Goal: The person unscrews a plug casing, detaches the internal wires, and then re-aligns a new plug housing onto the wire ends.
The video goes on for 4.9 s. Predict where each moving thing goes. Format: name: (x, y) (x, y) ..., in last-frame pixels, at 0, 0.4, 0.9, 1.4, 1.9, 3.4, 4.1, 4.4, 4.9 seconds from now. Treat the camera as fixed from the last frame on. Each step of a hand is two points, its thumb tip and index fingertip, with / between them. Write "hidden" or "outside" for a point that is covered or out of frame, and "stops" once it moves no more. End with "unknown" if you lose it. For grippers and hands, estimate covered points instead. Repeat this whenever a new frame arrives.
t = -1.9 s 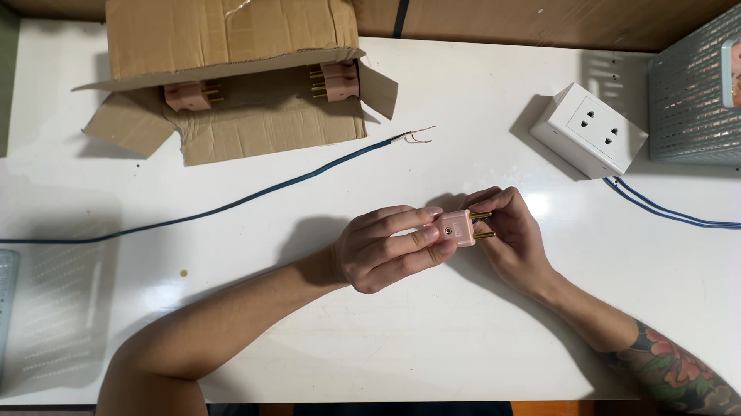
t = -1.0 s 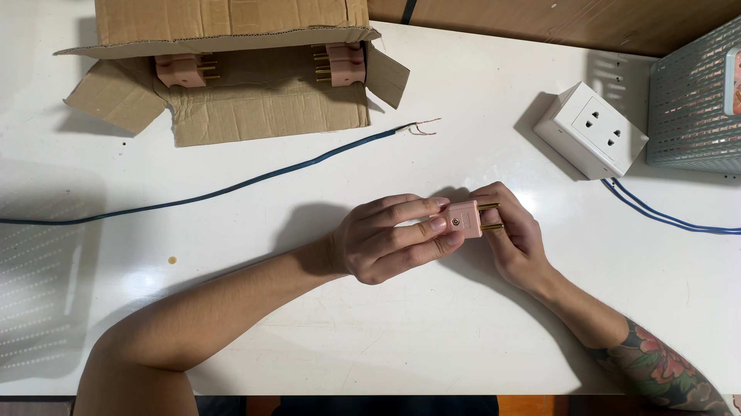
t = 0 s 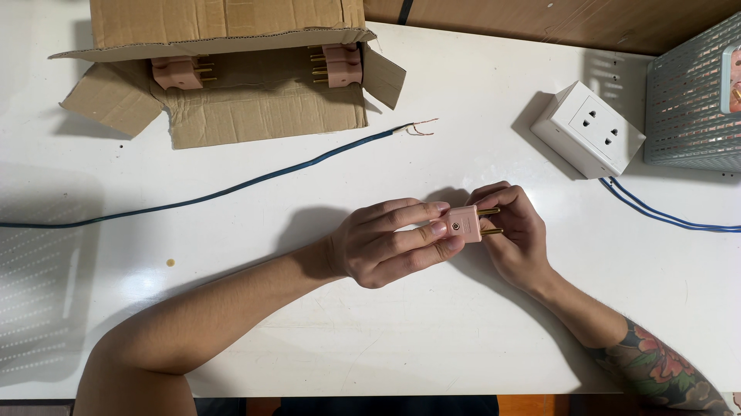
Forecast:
pink two-pin plug: (464, 224) (461, 224) (463, 228) (465, 232) (464, 230) (462, 199) (460, 191) (459, 190) (444, 185)
left hand: (454, 231)/(457, 242) (452, 231)/(457, 243) (454, 234)/(460, 246) (458, 234)/(464, 250) (452, 228)/(460, 248) (445, 207)/(454, 202) (455, 205)/(465, 169) (456, 206)/(462, 164) (436, 197)/(421, 171)
right hand: (477, 219)/(482, 211) (483, 217)/(466, 210) (477, 217)/(481, 209) (469, 222)/(464, 215) (474, 223)/(463, 222) (468, 214)/(469, 184) (465, 205)/(463, 187) (460, 209)/(464, 177) (452, 226)/(466, 174)

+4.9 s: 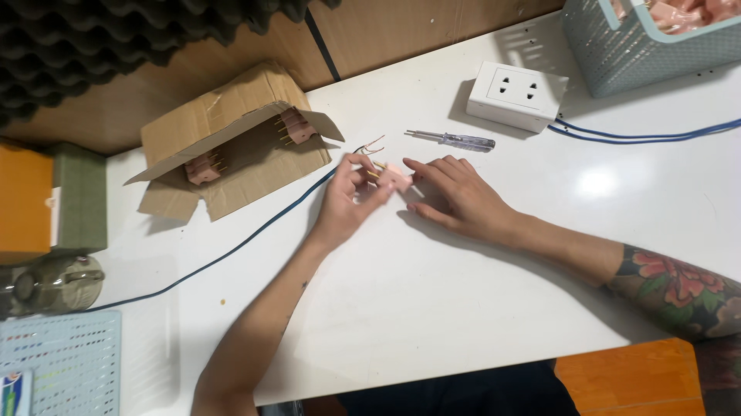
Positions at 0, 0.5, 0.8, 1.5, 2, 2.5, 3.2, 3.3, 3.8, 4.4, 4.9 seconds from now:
pink two-pin plug: (393, 178) (364, 160) (364, 160) (362, 170) (355, 168) (342, 171) (347, 167) (348, 167) (354, 174) (346, 156) (352, 157)
left hand: (389, 190)/(371, 174) (369, 174)/(352, 149) (373, 173)/(352, 153) (351, 164)/(364, 152) (337, 157)/(368, 152) (321, 157)/(351, 188) (329, 155)/(357, 171) (330, 154)/(360, 165) (375, 182)/(361, 155) (349, 163)/(348, 134) (358, 165)/(352, 141)
right hand: (414, 209)/(409, 163) (414, 206)/(407, 176) (407, 210)/(410, 200) (473, 158)/(476, 218) (430, 209)/(450, 236) (418, 219)/(441, 239) (422, 219)/(442, 239) (422, 220)/(440, 239) (416, 218)/(441, 239) (412, 222)/(433, 232) (416, 223)/(420, 223)

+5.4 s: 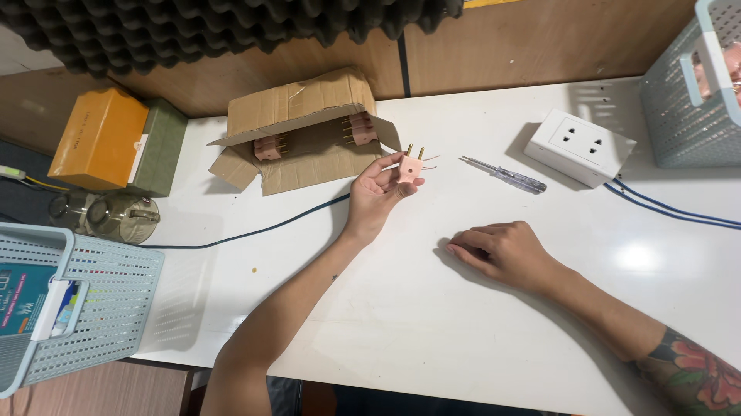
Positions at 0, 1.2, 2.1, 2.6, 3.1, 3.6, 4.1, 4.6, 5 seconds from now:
pink two-pin plug: (410, 169) (452, 213) (438, 212) (287, 165) (270, 161) stops
left hand: (417, 185)/(404, 156) (444, 224)/(448, 198) (465, 329)/(455, 308) (467, 321)/(468, 305) (474, 315)/(469, 302) (473, 315)/(470, 303) (460, 309)/(459, 302) (454, 312)/(445, 302) (459, 283)/(460, 273)
right hand: (453, 248)/(455, 247) (459, 225)/(457, 203) (445, 222)/(448, 211) (290, 171)/(290, 160) (267, 166)/(278, 153) (271, 164)/(276, 148) (313, 210)/(305, 195) (601, 43)/(625, 54) outside/(593, 10)

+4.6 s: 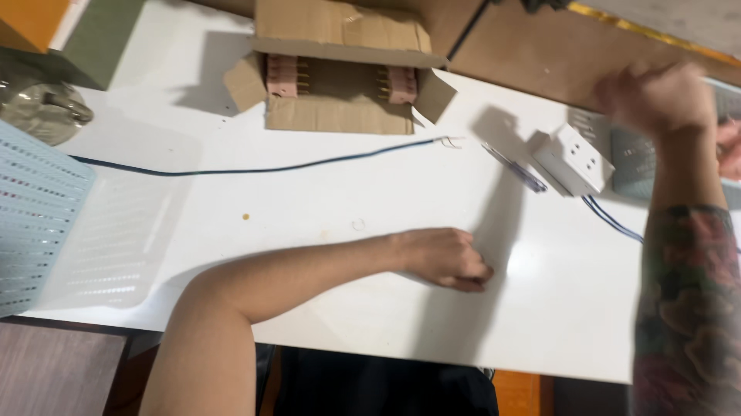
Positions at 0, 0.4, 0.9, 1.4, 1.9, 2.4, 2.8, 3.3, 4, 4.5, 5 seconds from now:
blue cable with stripped wire ends: (284, 169) (284, 169) (282, 167) (294, 174) (296, 175) (298, 181) stops
left hand: (481, 289)/(467, 279) (511, 263)/(505, 254) (457, 145)/(452, 141) (475, 153)/(473, 152) (481, 163)/(482, 164) (477, 167)/(482, 158) (476, 168)/(480, 156) (473, 167)/(476, 155) (471, 162)/(471, 153) (478, 160)/(490, 156) (481, 170)/(486, 163)
right hand: (615, 83)/(632, 98) (706, 24)/(652, 53) (509, 162)/(507, 155) (491, 179)/(495, 163) (482, 185)/(483, 179) (480, 188)/(490, 174) (485, 184)/(486, 179) (485, 183)/(483, 177) (486, 179)/(491, 162) (496, 171)/(492, 171) (493, 176)/(495, 175)

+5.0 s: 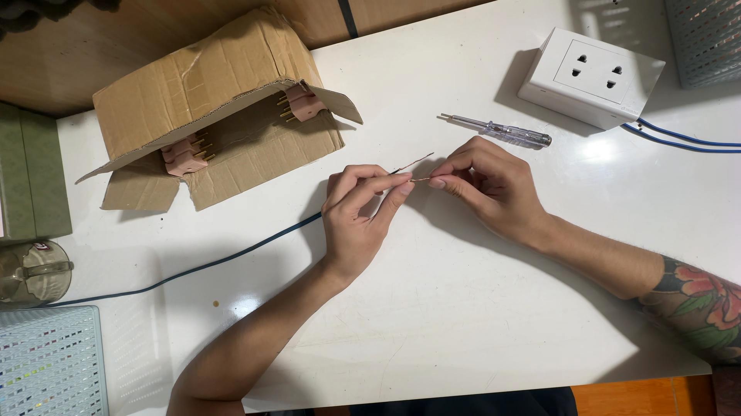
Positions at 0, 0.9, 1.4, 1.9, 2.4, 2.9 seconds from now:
left hand: (407, 186)/(407, 177) (408, 187)/(410, 179) (403, 183)/(407, 177) (405, 185)/(410, 178) (416, 195)/(424, 195) (396, 188)/(392, 180)
right hand: (435, 177)/(438, 174) (434, 190)/(438, 185) (440, 178)/(444, 177) (461, 149)/(452, 144) (447, 164)/(451, 163) (470, 145)/(477, 125)

